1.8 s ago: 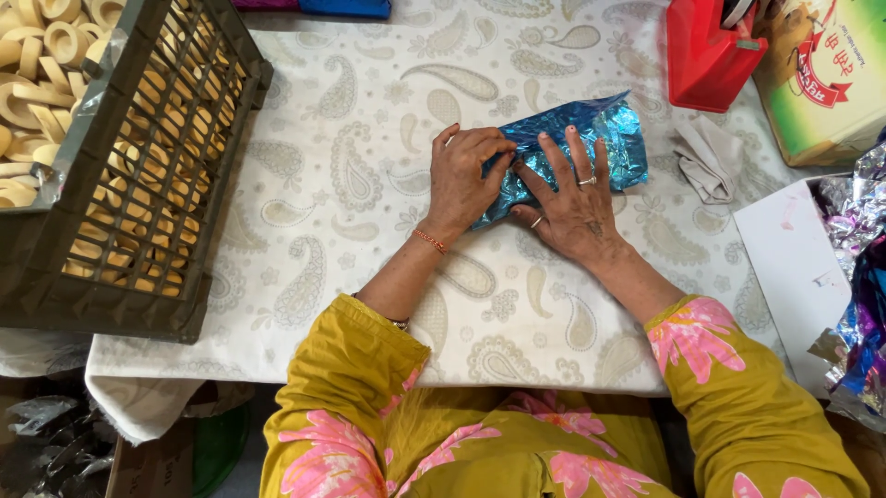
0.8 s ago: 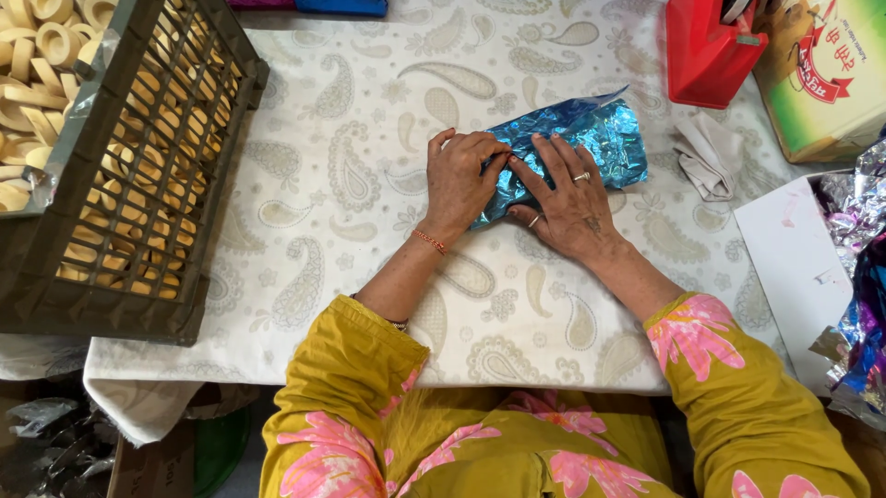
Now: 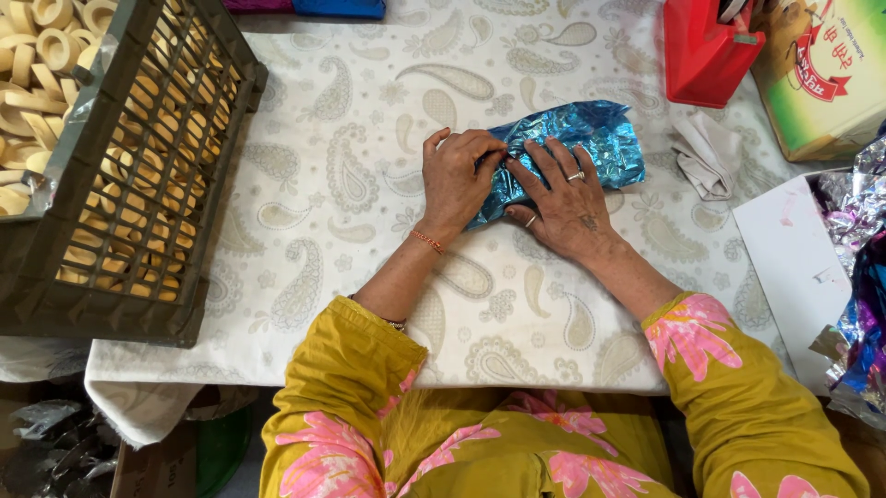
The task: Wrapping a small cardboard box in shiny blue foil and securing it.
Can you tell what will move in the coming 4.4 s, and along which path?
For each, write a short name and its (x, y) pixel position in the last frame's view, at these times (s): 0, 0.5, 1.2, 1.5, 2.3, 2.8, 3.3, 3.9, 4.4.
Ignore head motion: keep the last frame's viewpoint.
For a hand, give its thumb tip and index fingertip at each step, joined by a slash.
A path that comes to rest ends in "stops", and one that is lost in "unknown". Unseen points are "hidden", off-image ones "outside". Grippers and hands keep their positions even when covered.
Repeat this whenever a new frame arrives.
left hand: (499, 152)/(503, 149) (494, 141)/(494, 126) (513, 174)/(515, 114) (514, 166)/(517, 119) (514, 147)/(515, 134) (505, 149)/(510, 148) (513, 151)/(515, 152) (528, 186)/(517, 163) (519, 206)/(519, 162)
right hand: (507, 214)/(510, 163) (506, 216)/(511, 162) (532, 185)/(549, 164) (539, 184)/(542, 168) (525, 204)/(534, 167) (524, 208)/(532, 165) (525, 205)/(535, 162) (534, 204)/(534, 162) (560, 190)/(556, 155)

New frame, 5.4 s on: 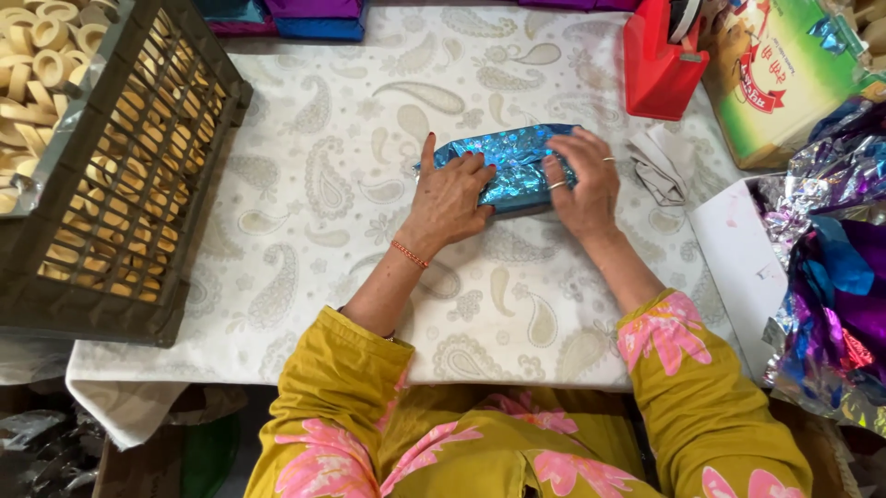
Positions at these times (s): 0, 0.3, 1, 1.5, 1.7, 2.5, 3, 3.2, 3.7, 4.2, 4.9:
piece of clear tape: hidden hidden hidden hidden hidden hidden hidden hidden (691, 74) (691, 76) (600, 118)
right hand: (544, 163)/(545, 150) (589, 139)/(587, 134) (689, 48)/(693, 55) (688, 55)/(693, 58) (688, 45)/(695, 50) (692, 76)/(699, 67) (686, 89)/(694, 83) (716, 54)/(693, 79) (684, 74)/(688, 82) (686, 76)/(686, 84) (611, 103)/(609, 108)

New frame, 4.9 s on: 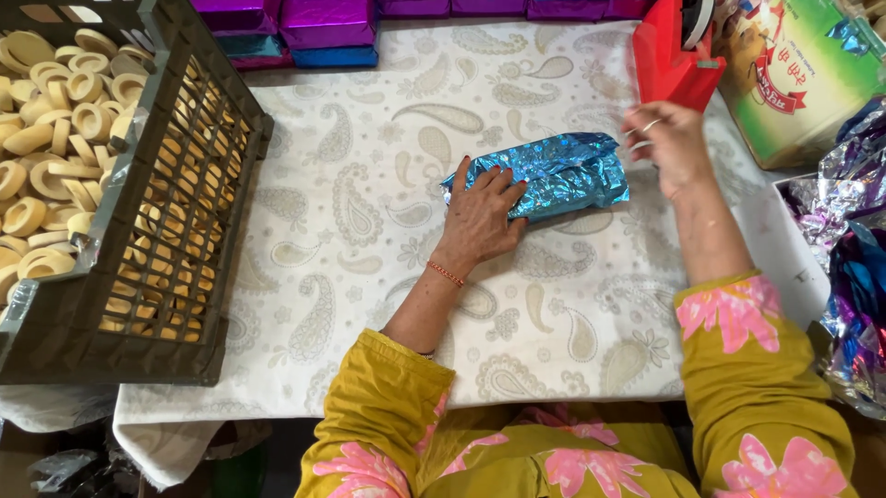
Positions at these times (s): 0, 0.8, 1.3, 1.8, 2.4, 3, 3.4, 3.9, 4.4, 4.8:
piece of clear tape: (627, 122) (558, 170) (564, 172) hidden hidden hidden hidden hidden hidden hidden
left hand: (521, 223)/(523, 186) (521, 222)/(522, 185) (523, 222)/(524, 185) (522, 223)/(525, 185) (532, 221)/(516, 149) (528, 221)/(524, 155) (526, 216)/(518, 159) (506, 197)/(501, 155) (501, 183)/(493, 185) (477, 188)/(472, 165)
right hand: (639, 107)/(635, 111) (553, 169)/(565, 176) (561, 178)/(591, 185) (585, 169)/(602, 147) (543, 220)/(532, 180) (537, 225)/(524, 187) stops

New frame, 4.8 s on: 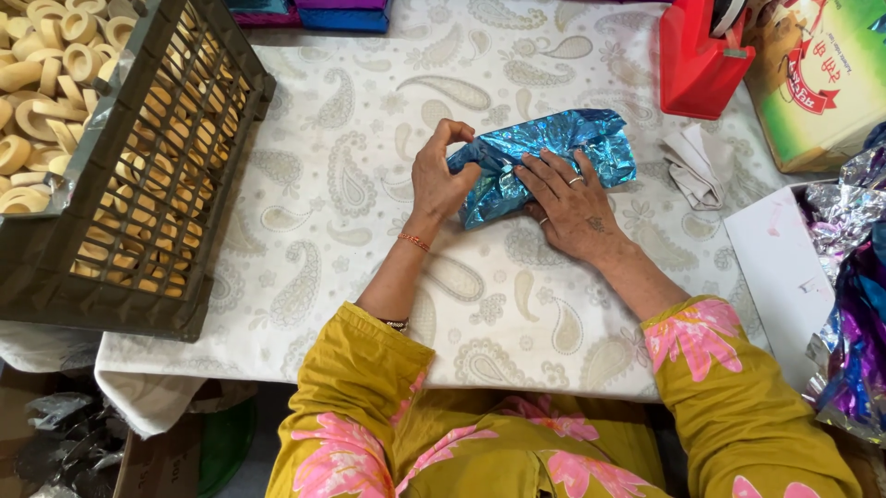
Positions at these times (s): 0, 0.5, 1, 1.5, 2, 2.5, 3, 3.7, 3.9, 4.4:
left hand: (469, 166)/(465, 142) (458, 159)/(463, 145) (486, 173)/(488, 139) (483, 164)/(486, 145) (471, 161)/(490, 140) (472, 170)/(492, 156) (477, 146)/(484, 134) (497, 179)/(493, 172) (497, 181)/(498, 163) (492, 174)/(503, 161)

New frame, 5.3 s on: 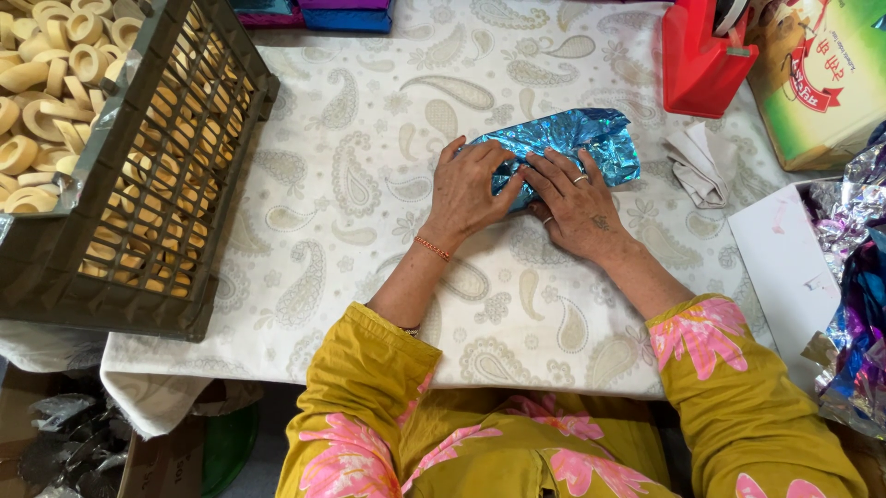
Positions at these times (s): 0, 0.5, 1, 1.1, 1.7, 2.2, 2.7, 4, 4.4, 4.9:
left hand: (515, 177)/(509, 159) (516, 185)/(509, 171) (516, 184)/(512, 160) (516, 184)/(513, 167) (517, 187)/(513, 171) (513, 188)/(509, 173) stops
right hand: (533, 210)/(524, 169) (533, 210)/(542, 147) (533, 212)/(532, 162) (533, 212)/(533, 162) (669, 85)/(668, 80) (741, 42)/(743, 43) (735, 45)/(739, 45) (743, 59)/(751, 47) (735, 66)/(747, 60) (733, 66)/(740, 63)

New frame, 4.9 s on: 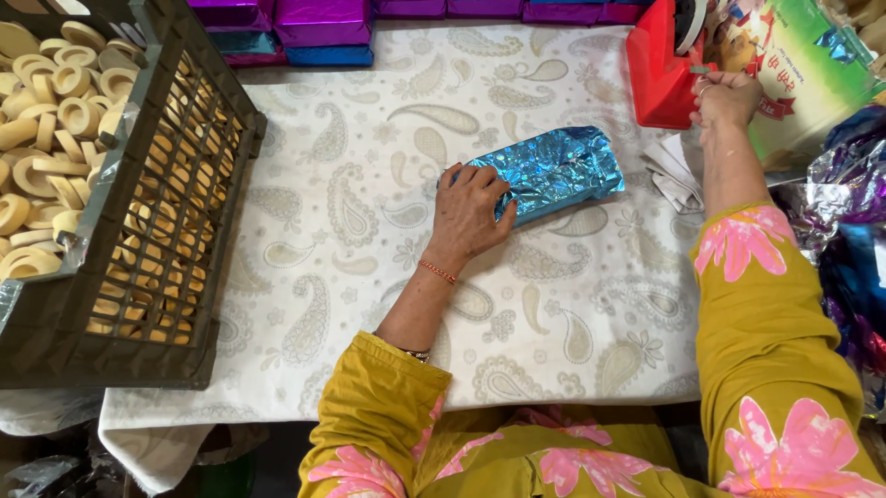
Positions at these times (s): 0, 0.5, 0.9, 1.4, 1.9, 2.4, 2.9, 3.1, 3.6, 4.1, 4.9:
piece of clear tape: hidden hidden hidden hidden (700, 80) (701, 82) (699, 89) (694, 89) (537, 166) (513, 180) (515, 180)
left hand: (511, 204)/(505, 193) (512, 205)/(506, 193) (512, 205)/(505, 193) (512, 205)/(506, 193) (512, 204)/(506, 192) (512, 203)/(506, 191) (513, 203)/(506, 188) (513, 201)/(507, 188) (510, 199)/(507, 186) (509, 201)/(499, 151) (510, 201)/(506, 180)
right hand: (700, 79)/(706, 76) (695, 80)/(701, 80) (699, 82)/(699, 84) (700, 80)/(700, 87) (698, 81)/(699, 86) (698, 81)/(696, 87) (697, 86)/(695, 92) (693, 88)/(692, 96) (540, 158)/(539, 163) (512, 177)/(520, 184) (518, 183)/(544, 191)

